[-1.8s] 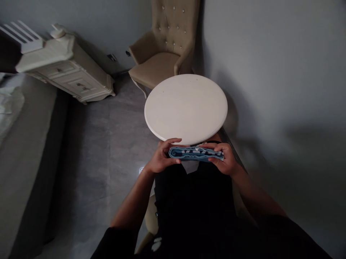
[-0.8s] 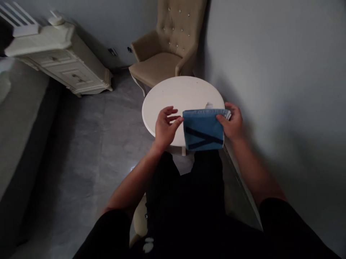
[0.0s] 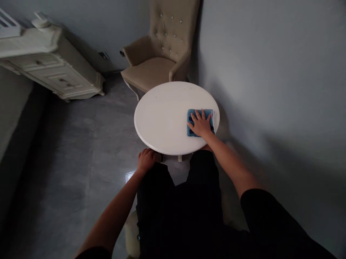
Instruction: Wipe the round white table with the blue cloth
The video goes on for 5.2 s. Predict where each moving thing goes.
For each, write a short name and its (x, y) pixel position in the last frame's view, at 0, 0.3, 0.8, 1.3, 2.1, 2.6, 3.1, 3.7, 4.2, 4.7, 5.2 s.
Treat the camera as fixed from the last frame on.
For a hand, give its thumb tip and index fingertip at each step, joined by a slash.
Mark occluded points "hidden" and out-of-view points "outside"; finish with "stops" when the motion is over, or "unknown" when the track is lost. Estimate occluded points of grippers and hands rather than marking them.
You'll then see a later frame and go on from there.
folded blue cloth: (201, 122) (204, 129) (207, 102) (206, 99) (198, 105) (196, 95) (192, 143) (189, 90) (189, 116) (188, 117) (184, 87)
left hand: (153, 154)/(155, 153) (151, 153)/(151, 153) (149, 146)/(147, 151) (149, 144)/(146, 149) (148, 145)/(147, 151) (147, 145)/(146, 150) (147, 147)/(146, 152) (145, 145)/(145, 151) stops
right hand: (188, 122)/(191, 113) (191, 127)/(195, 119) (197, 101)/(200, 95) (195, 98)/(200, 92) (187, 103)/(192, 96) (187, 94)/(192, 87) (181, 147)/(184, 135) (180, 86)/(186, 82) (178, 118)/(182, 108) (177, 119)/(180, 110) (174, 85)/(179, 80)

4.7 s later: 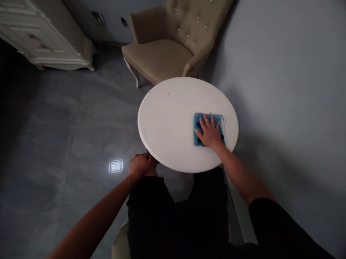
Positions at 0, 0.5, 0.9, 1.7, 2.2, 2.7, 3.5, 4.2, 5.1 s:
folded blue cloth: (209, 129) (205, 89) (204, 140) (202, 87) (199, 128) (194, 128) (194, 109) (192, 113) (188, 140)
right hand: (195, 130)/(199, 118) (195, 84)/(200, 78) (190, 141)/(195, 129) (191, 81)/(197, 76) (186, 128)/(191, 117) (180, 129)/(184, 116) (181, 106)/(187, 97) (178, 112)/(182, 101) (173, 143)/(177, 127)

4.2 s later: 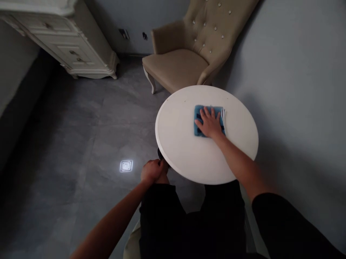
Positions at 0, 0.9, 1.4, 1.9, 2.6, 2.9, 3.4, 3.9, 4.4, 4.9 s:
folded blue cloth: (209, 122) (206, 149) (202, 125) (204, 94) (198, 164) (199, 111) (197, 98) (187, 169) (197, 97) (190, 115)
right hand: (196, 120)/(200, 109) (190, 152)/(195, 136) (188, 123)/(193, 112) (193, 90)/(200, 84) (182, 169)/(183, 150) (186, 109)/(192, 100) (185, 96)/(192, 88) (170, 180)/(169, 158) (185, 94)/(190, 87) (177, 114)/(182, 104)

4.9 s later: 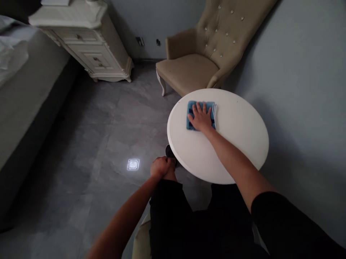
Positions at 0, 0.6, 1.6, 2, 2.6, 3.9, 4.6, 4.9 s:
folded blue cloth: (201, 116) (207, 139) (180, 137) (236, 166) (231, 103) (236, 110) (212, 113) (264, 133)
right hand: (189, 114)/(193, 105) (193, 139)/(196, 127) (167, 141)/(167, 127) (220, 167)/(220, 150) (219, 96)/(228, 92) (227, 103)/(236, 99) (202, 111)/(205, 103) (257, 124)/(263, 119)

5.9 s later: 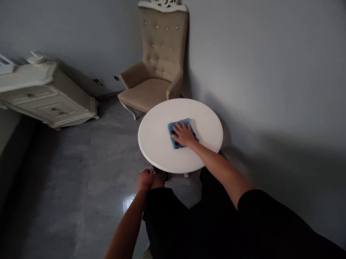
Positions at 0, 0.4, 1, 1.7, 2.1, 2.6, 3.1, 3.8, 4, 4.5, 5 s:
folded blue cloth: (183, 133) (213, 132) (165, 155) (186, 154) (181, 162) (208, 121) (202, 106) (210, 150) (206, 132) (195, 102) (202, 130)
right hand: (173, 135)/(174, 127) (203, 129)/(208, 122) (154, 164)/(151, 151) (173, 161)/(172, 148) (171, 172)/(169, 158) (198, 120)/(200, 114) (192, 104)/(196, 99) (200, 154)/(199, 141) (195, 134)/(197, 125) (188, 97)/(194, 97) (192, 132)/(193, 122)

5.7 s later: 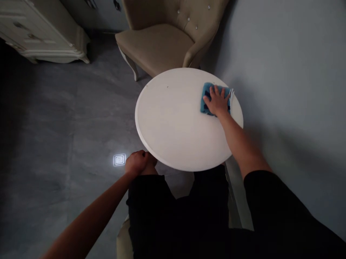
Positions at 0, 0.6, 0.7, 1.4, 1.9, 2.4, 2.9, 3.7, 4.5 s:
folded blue cloth: (216, 100) (217, 97) (217, 110) (207, 121) (208, 79) (207, 136) (202, 115) (206, 103) (195, 114)
right hand: (204, 96)/(210, 87) (205, 92)/(211, 85) (205, 107)/(211, 97) (194, 121)/(198, 108) (199, 70)/(206, 67) (193, 137)/(197, 123) (188, 114)/(193, 101) (194, 99)/(200, 90) (182, 114)/(186, 102)

